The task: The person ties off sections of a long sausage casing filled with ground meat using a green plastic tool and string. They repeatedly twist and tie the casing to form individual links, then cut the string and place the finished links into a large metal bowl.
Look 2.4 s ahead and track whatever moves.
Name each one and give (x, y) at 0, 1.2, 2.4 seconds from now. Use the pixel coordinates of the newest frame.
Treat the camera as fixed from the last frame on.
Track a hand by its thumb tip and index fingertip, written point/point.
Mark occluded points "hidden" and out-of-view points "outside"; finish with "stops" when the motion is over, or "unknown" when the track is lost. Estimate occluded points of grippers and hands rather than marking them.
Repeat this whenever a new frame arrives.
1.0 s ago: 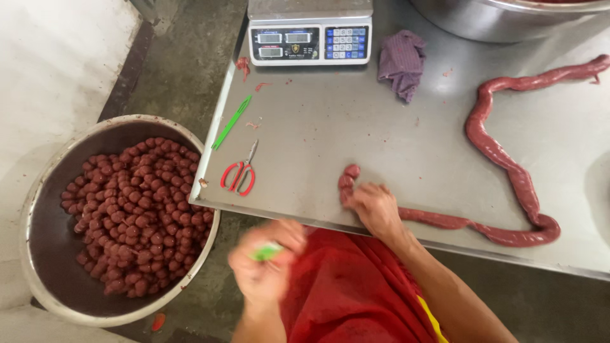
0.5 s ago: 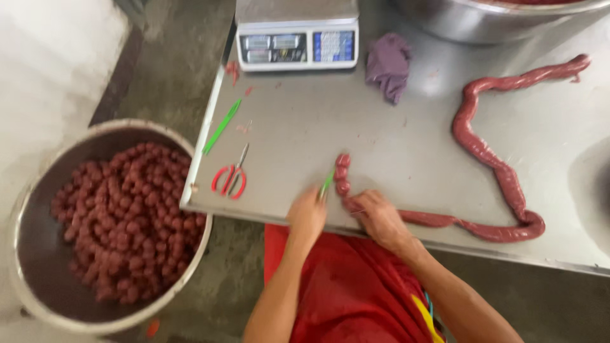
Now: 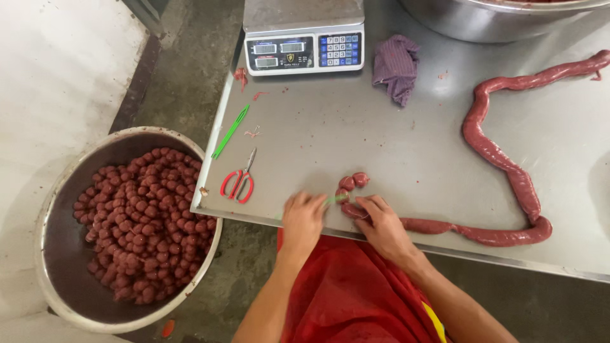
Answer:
green plastic needle with white string: (335, 199) (338, 217) (444, 172)
left hand: (328, 205)/(332, 193) (343, 228)/(349, 223) (413, 196)/(409, 193)
right hand: (358, 219)/(356, 201) (352, 207)/(354, 203) (359, 229)/(357, 216)

